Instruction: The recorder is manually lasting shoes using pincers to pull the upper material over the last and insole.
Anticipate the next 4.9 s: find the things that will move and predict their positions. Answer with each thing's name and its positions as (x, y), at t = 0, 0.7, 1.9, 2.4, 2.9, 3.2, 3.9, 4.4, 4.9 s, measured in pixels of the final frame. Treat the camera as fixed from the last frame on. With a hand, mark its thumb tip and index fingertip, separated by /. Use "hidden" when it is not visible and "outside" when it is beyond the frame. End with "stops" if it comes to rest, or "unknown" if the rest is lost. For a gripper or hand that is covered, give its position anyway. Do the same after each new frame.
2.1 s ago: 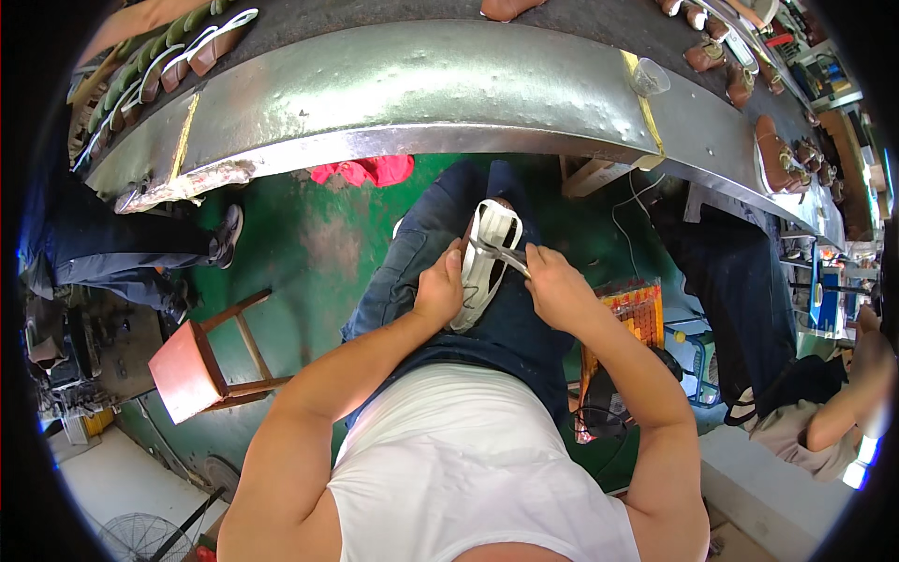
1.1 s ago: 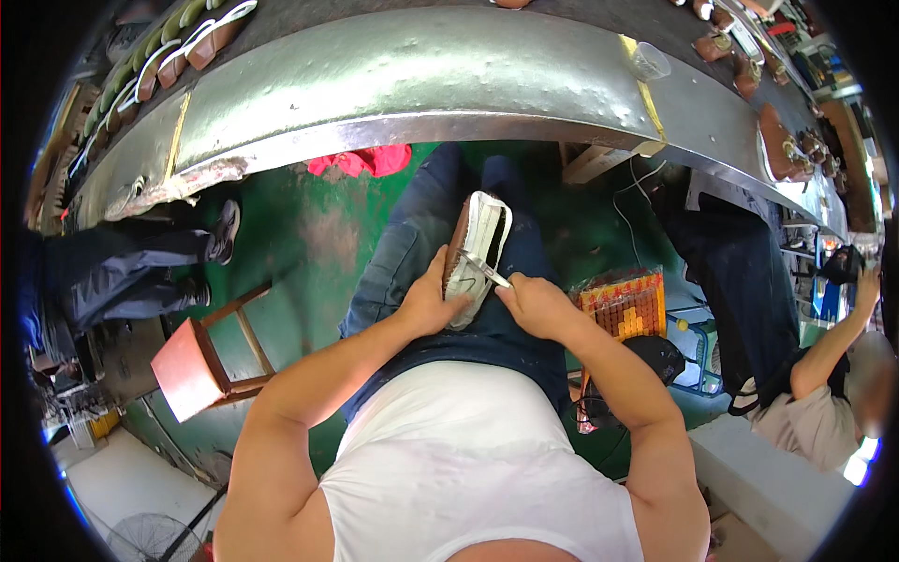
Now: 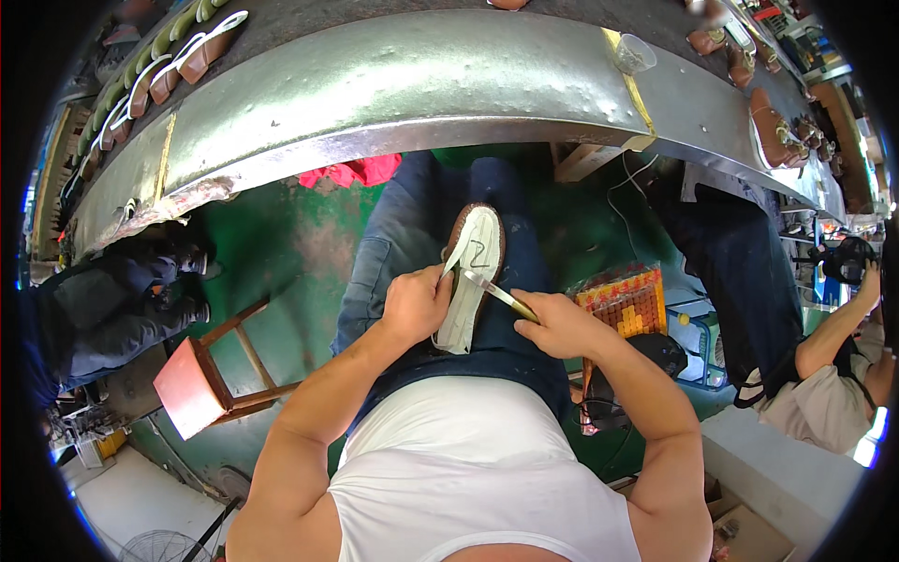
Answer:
metal lasting pincers: (500, 294) (489, 280) (492, 311) (505, 322) (504, 345) (521, 271) (593, 88) (587, 95) (590, 118)
brown leather shoe on last: (471, 275) (467, 272) (469, 277) (471, 278) (478, 275) (474, 275) (466, 41) outside outside
left hand: (448, 276)/(449, 268) (455, 247)/(461, 236) (486, 259)/(476, 251) (479, 269)/(464, 254) (477, 289)/(450, 243) (471, 322)/(443, 271) (438, 58)/(425, 22) outside outside
right hand: (518, 324)/(517, 305) (494, 308)/(507, 310) (523, 330)/(522, 308) (517, 337)/(524, 322) (531, 359)/(536, 347) (532, 296)/(534, 308) (597, 108)/(618, 95) (596, 111)/(616, 94) (596, 129)/(617, 108)

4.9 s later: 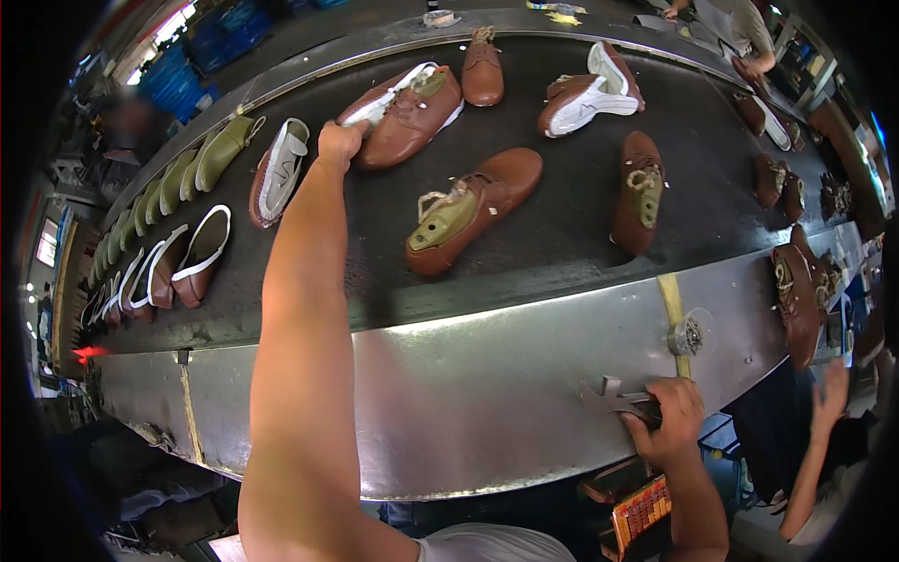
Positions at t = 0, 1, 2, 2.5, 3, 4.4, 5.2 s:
metal lasting pincers: (622, 403) (593, 396) (529, 533) (521, 510) (534, 489) (524, 531) (549, 503)
brown leather shoe on last: (413, 118) (317, 402) (490, 515) (491, 510) (500, 499) (515, 501) (509, 495)
brown leather shoe on last: (377, 103) (232, 399) (243, 425) stops
left hand: (368, 119)/(340, 122) (301, 437)/(240, 382) (483, 506)/(470, 477) (484, 502)/(491, 471) (503, 486)/(502, 455) (487, 528)/(489, 494) (503, 517)/(500, 489)
right hand: (627, 412)/(652, 389) (603, 416)/(626, 390) (524, 550)/(516, 541) (524, 527)/(528, 513) (529, 517)/(542, 497) (560, 539)/(557, 527) (553, 525)/(565, 518)

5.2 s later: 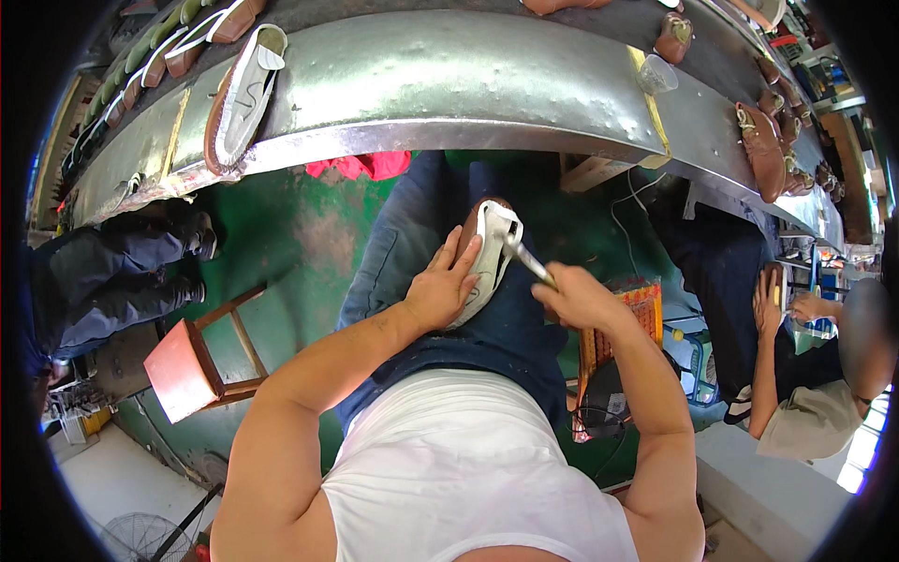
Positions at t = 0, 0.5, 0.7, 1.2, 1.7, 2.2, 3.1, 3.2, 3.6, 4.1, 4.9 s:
metal lasting pincers: (528, 260) (516, 247) (555, 260) (547, 285) (503, 296) (517, 288) (522, 290) (536, 284) (510, 239) (498, 306) (492, 343)
brown leather shoe on last: (482, 261) (481, 261) (480, 250) (472, 276) (476, 277) (487, 279) (483, 278) (478, 277) stops
left hand: (474, 278)/(476, 237) (469, 322)/(450, 259) (443, 296)/(447, 230) (479, 269)/(471, 239) (454, 270)/(449, 269) (470, 276)/(465, 280) (490, 255)/(492, 235) (484, 250)/(486, 235) (489, 255)/(484, 245) (486, 254)/(486, 248) (477, 282)/(464, 245)
right hand: (531, 288)/(543, 289) (514, 270)/(527, 271) (543, 280)/(542, 279) (540, 313)/(537, 303) (520, 331)/(519, 321) (524, 311)/(527, 321) (536, 317)/(517, 320) (552, 313)/(537, 311) (521, 257)/(542, 269) (525, 333)/(520, 304) (519, 351)/(529, 342)

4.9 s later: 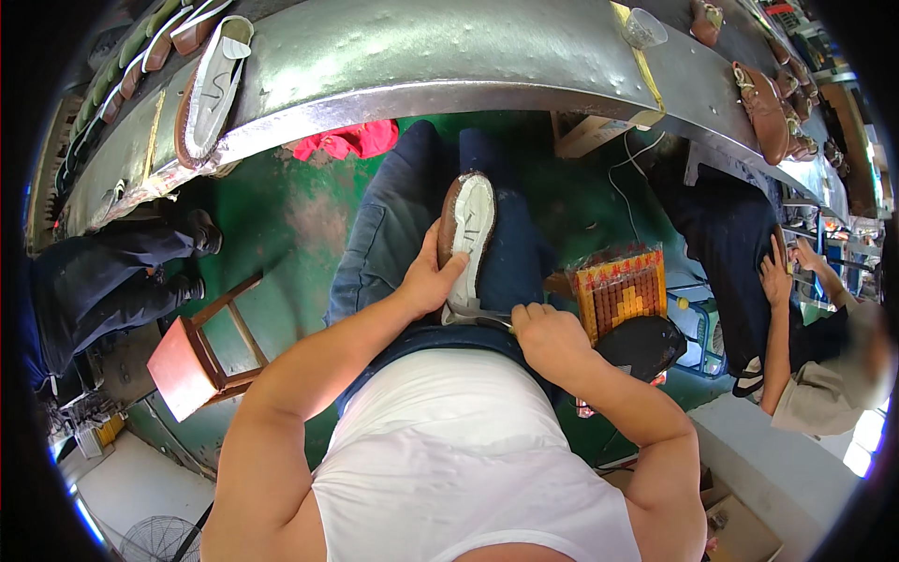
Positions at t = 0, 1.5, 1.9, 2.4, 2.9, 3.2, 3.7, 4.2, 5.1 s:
metal lasting pincers: (486, 319) (568, 42) (569, 39) (466, 235) (502, 194) (566, 197) (494, 258) (465, 222) (469, 227)
brown leather shoe on last: (465, 246) outside outside stops
brown leather shoe on last: (214, 91) (214, 91) (198, 102) (437, 273) (444, 272) (441, 249) (440, 244) stops
left hand: (467, 256)/(453, 218) outside (203, 101)/(190, 105) (445, 281)/(441, 236) (479, 254)/(465, 209) (474, 201)/(481, 189) (434, 220)/(431, 171) (417, 193)/(417, 166) (424, 200)/(428, 168)
right hand: (515, 327)/(525, 317) (572, 58)/(595, 46) (576, 56)/(599, 41) (470, 282)/(492, 229) (496, 228)/(526, 201) (542, 237)/(548, 220) (490, 289)/(481, 280) (464, 238)/(472, 227) (471, 246)/(483, 242)

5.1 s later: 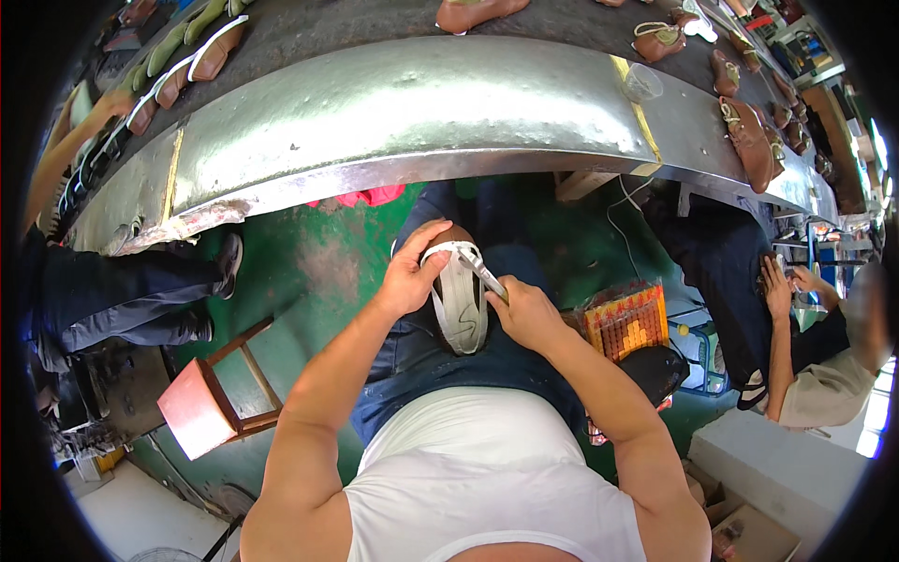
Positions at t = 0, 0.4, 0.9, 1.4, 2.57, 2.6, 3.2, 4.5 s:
metal lasting pincers: (487, 278) (517, 295) (568, 266) (552, 281) (555, 283) (555, 285) (563, 254) (505, 317)
brown leather shoe on last: (458, 291) (460, 291) (493, 278) (482, 297) (488, 303) (488, 303) (487, 276) (493, 299)
left hand: (445, 254)/(448, 224) (454, 249)/(453, 221) (489, 306)/(456, 248) (458, 318)/(469, 270) (477, 319)/(478, 276) (478, 317)/(474, 273) (484, 295)/(471, 255) (464, 291)/(488, 283)
right hand: (490, 296)/(501, 291) (519, 321)/(525, 321) (555, 291)/(559, 291) (588, 300)/(580, 264) (592, 287)/(588, 263) (594, 288)/(592, 265) (557, 274)/(543, 278) (542, 343)/(541, 329)

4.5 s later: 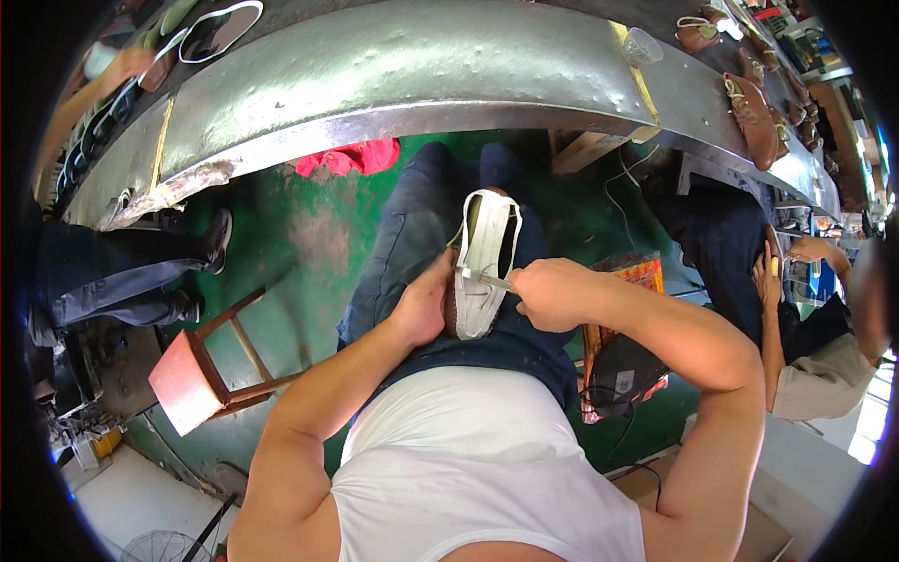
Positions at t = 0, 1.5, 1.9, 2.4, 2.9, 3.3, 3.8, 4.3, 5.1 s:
metal lasting pincers: (494, 281) (493, 259) (565, 243) (509, 279) (501, 259) (514, 277) (514, 236) (493, 294) (503, 284)
brown leather shoe on last: (482, 263) (477, 249) (469, 205) (474, 258) (471, 258) (475, 260) (476, 263) (472, 260) (483, 260)
left hand: (451, 252)/(477, 246) (472, 303)/(441, 241) (470, 199)/(453, 152) (450, 254)/(451, 249) (449, 227)/(462, 221) (483, 239)/(475, 223) (492, 247)/(476, 233) (488, 241)/(478, 233) (478, 303)/(449, 241)
right hand: (532, 309)/(532, 295) (504, 276)/(518, 277) (558, 258)/(550, 265) (526, 314)/(525, 302) (511, 284)/(524, 285) (519, 296)/(511, 308) (516, 255)/(531, 258) (523, 311)/(523, 293) (515, 302)/(526, 292)

